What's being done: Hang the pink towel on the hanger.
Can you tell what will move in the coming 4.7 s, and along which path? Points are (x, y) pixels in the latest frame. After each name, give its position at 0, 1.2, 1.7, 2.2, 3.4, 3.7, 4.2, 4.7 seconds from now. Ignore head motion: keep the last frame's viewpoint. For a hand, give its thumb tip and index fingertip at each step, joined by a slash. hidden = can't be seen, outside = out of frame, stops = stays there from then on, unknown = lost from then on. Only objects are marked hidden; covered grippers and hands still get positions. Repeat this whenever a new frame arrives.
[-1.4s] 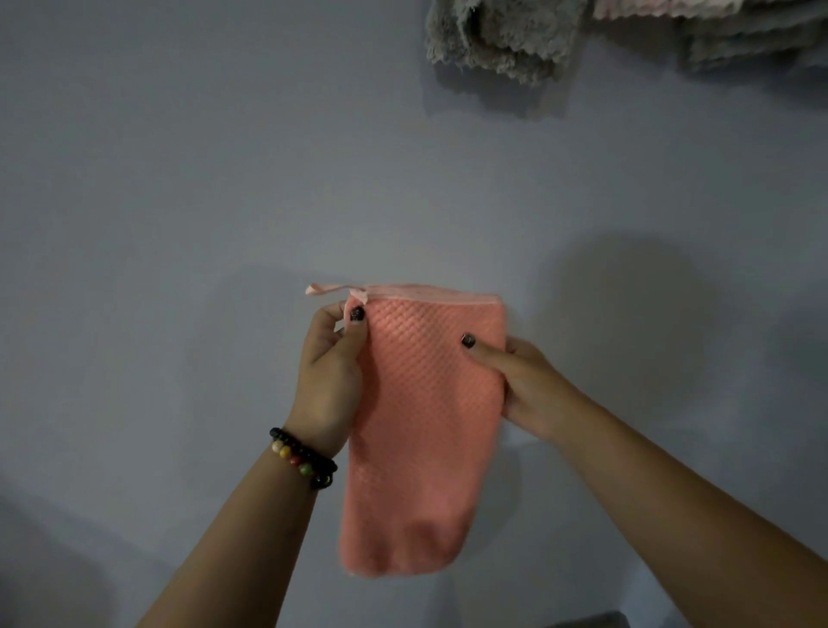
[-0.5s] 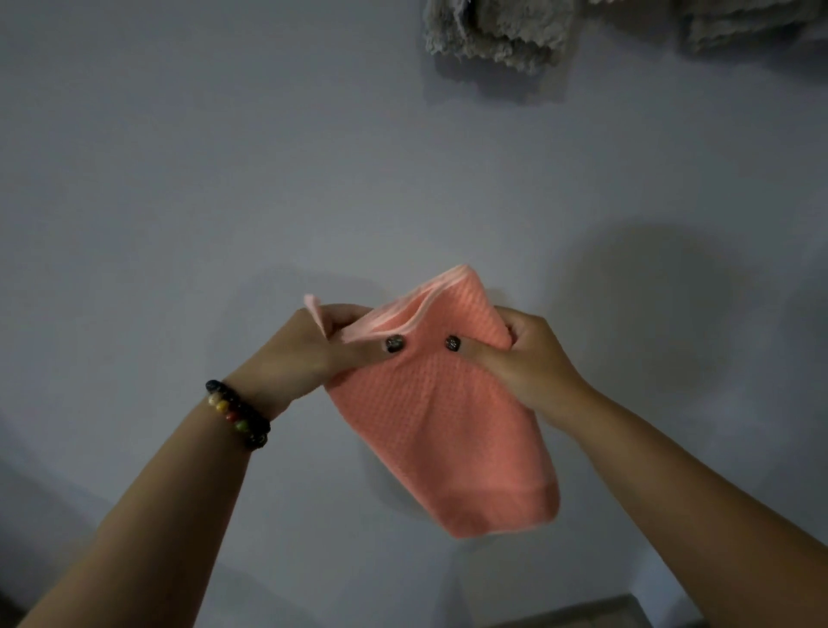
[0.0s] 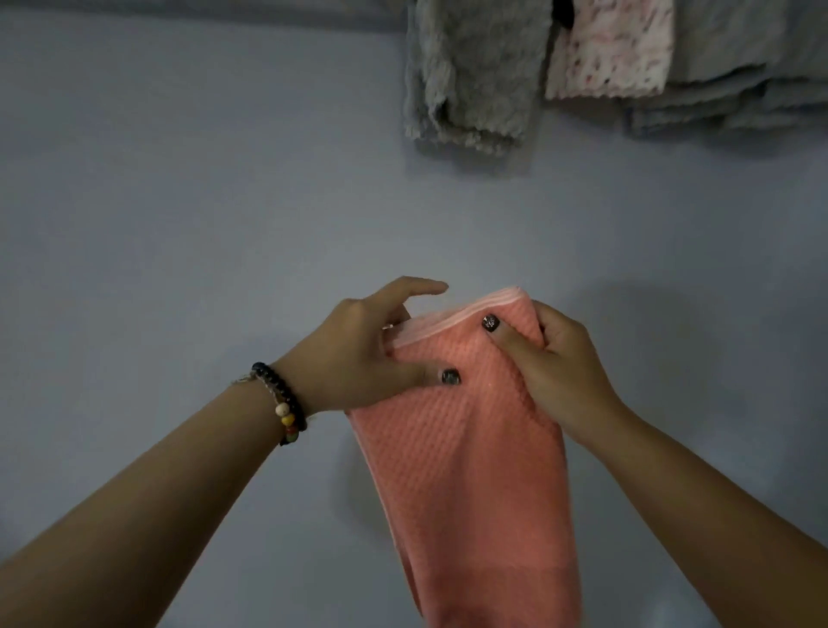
pink towel: (472, 460) (408, 160) (307, 80) (289, 92) (287, 71) (342, 55) (441, 46) (431, 45)
gray fluffy cloth: (476, 71) (476, 71) (476, 71) (457, 16) outside outside outside outside
left hand: (455, 371)/(452, 292) outside/(351, 14) outside outside outside outside outside outside
right hand: (489, 319)/(485, 323) outside/(466, 10) outside outside outside outside outside outside

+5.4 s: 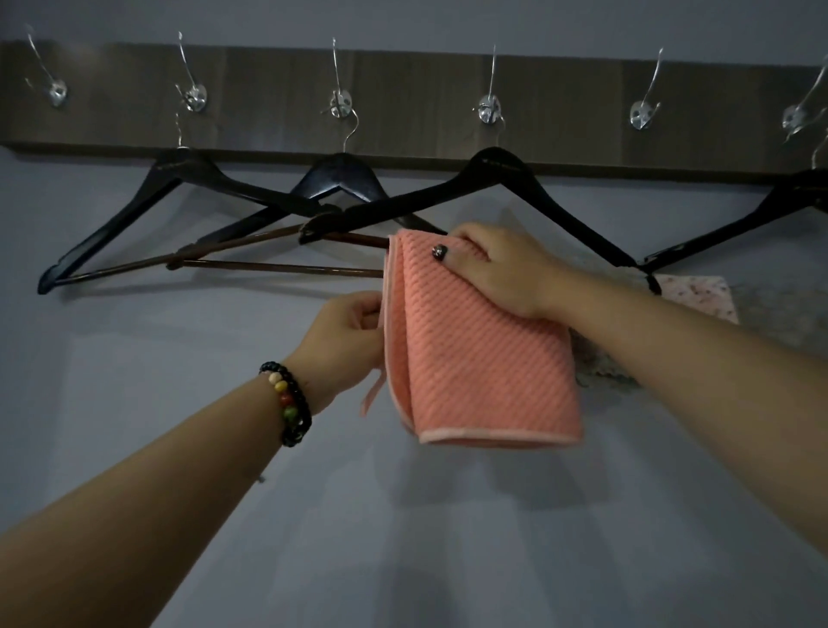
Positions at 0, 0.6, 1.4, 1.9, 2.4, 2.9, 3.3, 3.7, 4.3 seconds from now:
pink towel: (479, 347) (420, 314) (433, 324) (432, 332) (437, 327) (545, 306) (612, 314) (599, 343) (620, 346)
black wooden hanger: (495, 167) (495, 167) (495, 167) (495, 167) (491, 168) (605, 140) (665, 158) (649, 182) (667, 185)
gray fluffy cloth: (605, 360) (605, 360) (605, 360) (605, 360) (578, 328) (718, 323) (791, 320) (748, 348) (759, 343)
left hand: (412, 330)/(423, 316) (351, 367)/(373, 349) (351, 298)/(387, 324) (394, 309)/(386, 310) (383, 258)/(385, 260) (500, 241)/(484, 244) (587, 284)/(559, 272) (594, 322)/(550, 306) (611, 370)/(584, 353)
right hand: (435, 247)/(440, 255) (463, 302)/(491, 296) (482, 362)/(501, 382) (500, 304)/(515, 272) (581, 234)/(588, 240) (715, 209)/(711, 210) (778, 216)/(767, 210) (754, 254)/(754, 238) (686, 361)/(695, 365)

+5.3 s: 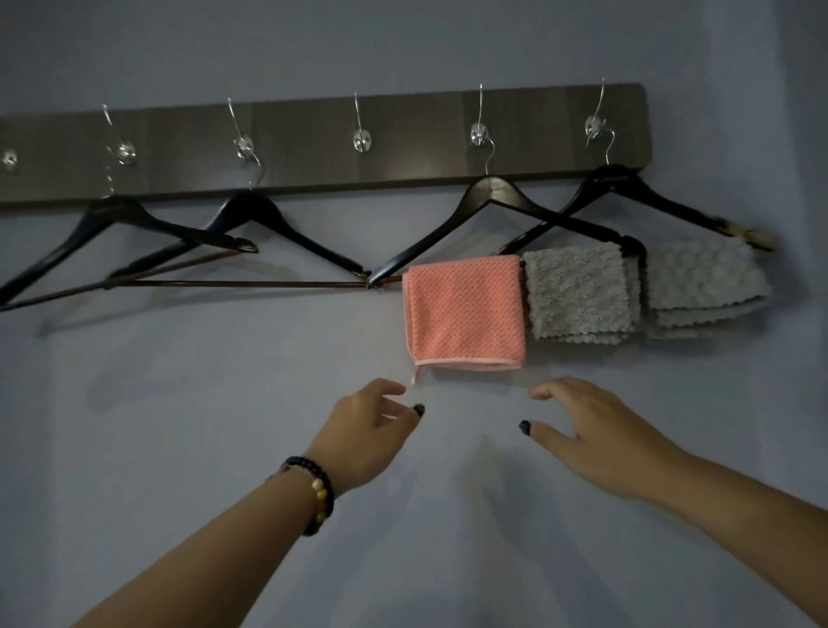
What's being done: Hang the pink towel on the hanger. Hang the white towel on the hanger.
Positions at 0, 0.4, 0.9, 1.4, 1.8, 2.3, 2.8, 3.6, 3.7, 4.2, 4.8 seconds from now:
left hand: (419, 404)/(408, 389) (344, 586)/(322, 482) outside unknown
right hand: (523, 421)/(525, 387) (471, 571)/(492, 455) outside unknown

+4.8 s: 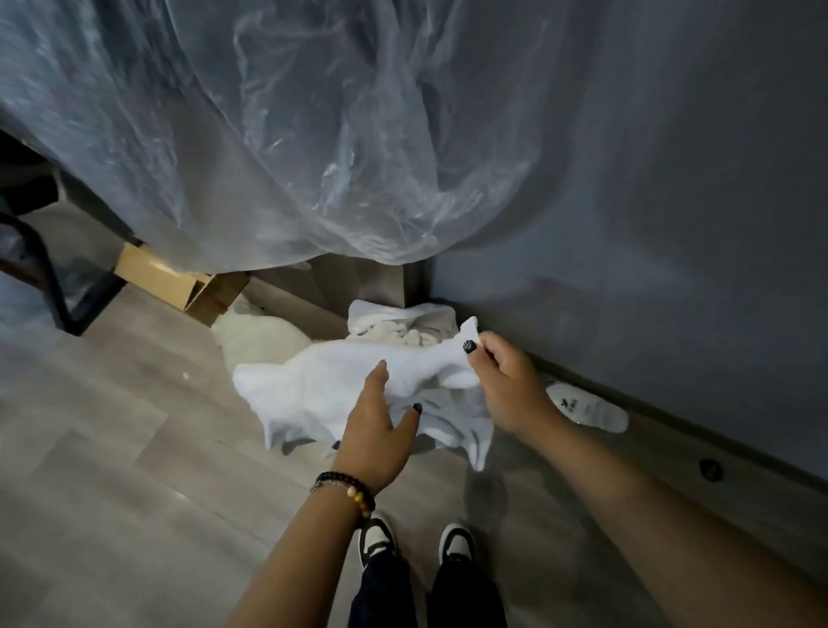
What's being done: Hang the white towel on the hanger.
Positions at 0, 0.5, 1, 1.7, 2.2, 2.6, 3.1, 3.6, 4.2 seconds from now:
white towel: (356, 388) outside outside hidden hidden hidden hidden hidden hidden
left hand: (414, 406)/(383, 360) (527, 489)/(523, 459) outside unknown
right hand: (467, 344)/(481, 372) (590, 414)/(556, 435) unknown

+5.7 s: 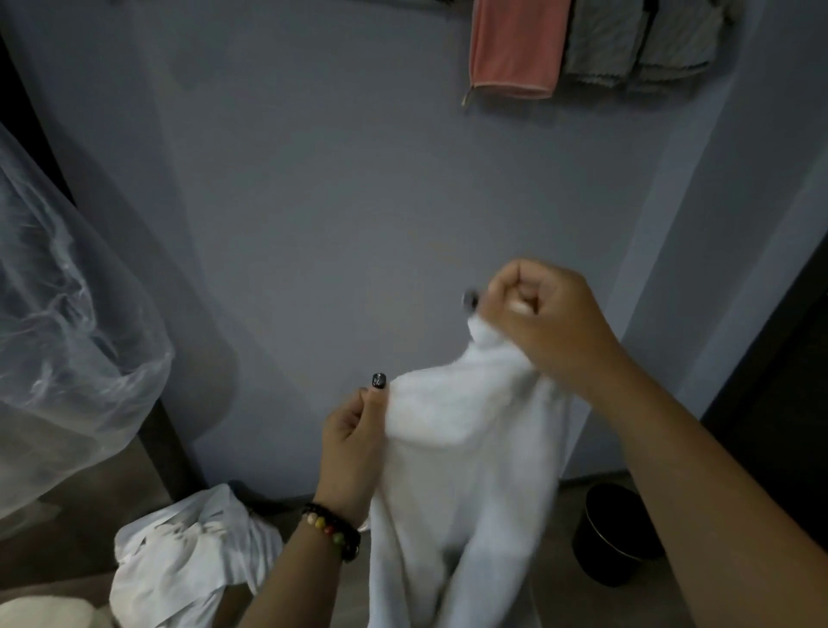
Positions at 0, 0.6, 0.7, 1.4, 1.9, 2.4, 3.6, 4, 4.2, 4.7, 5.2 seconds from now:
white towel: (459, 479) (405, 470) (399, 453) (444, 449) (402, 502) (397, 439) (385, 432) (425, 435) (434, 474) (397, 476) (409, 445)
left hand: (384, 377)/(379, 428) (335, 317)/(370, 367) (317, 342)/(347, 386) (347, 369)/(365, 399) (345, 333)/(350, 381) (308, 407)/(314, 451) (286, 372)/(321, 413) (272, 356)/(284, 408) (346, 318)/(334, 381) (335, 325)/(317, 389) (304, 377)/(310, 418)
right hand: (478, 298)/(498, 312) (395, 366)/(424, 372) (378, 338)/(409, 346) (499, 335)/(524, 337) (386, 406)/(427, 426) (410, 305)/(445, 339) (380, 297)/(407, 328) (471, 304)/(525, 334) (432, 402)/(455, 325) (381, 364)/(405, 377) (413, 341)/(428, 337)

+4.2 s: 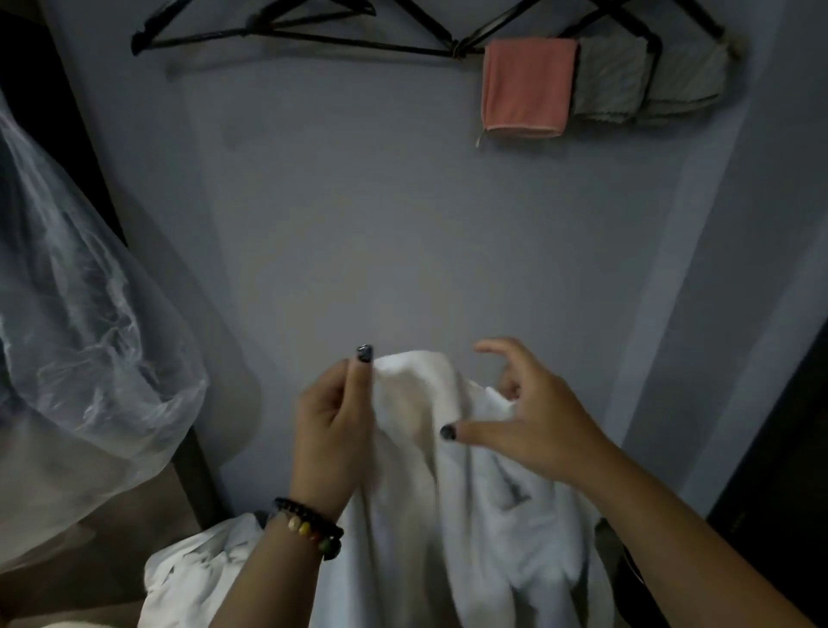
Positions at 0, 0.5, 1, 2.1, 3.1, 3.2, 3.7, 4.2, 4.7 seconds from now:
white towel: (446, 499) (410, 500) (423, 470) (422, 492) (416, 521) (421, 508) (468, 535) (453, 542) (408, 600)
left hand: (364, 350)/(352, 408) (353, 357)/(337, 415) (326, 405)/(331, 444) (332, 391)/(337, 418) (377, 475)/(361, 481) (360, 468)/(345, 486) (363, 508)/(340, 518) (372, 470)/(381, 469) (377, 461)/(390, 467)
right hand: (445, 429)/(466, 354) (396, 392)/(419, 405) (426, 370)/(440, 367) (445, 391)/(471, 386) (445, 382)/(446, 383) (466, 367)/(469, 375) (531, 401)/(532, 412) (526, 436)/(529, 458) (477, 467)/(469, 457)

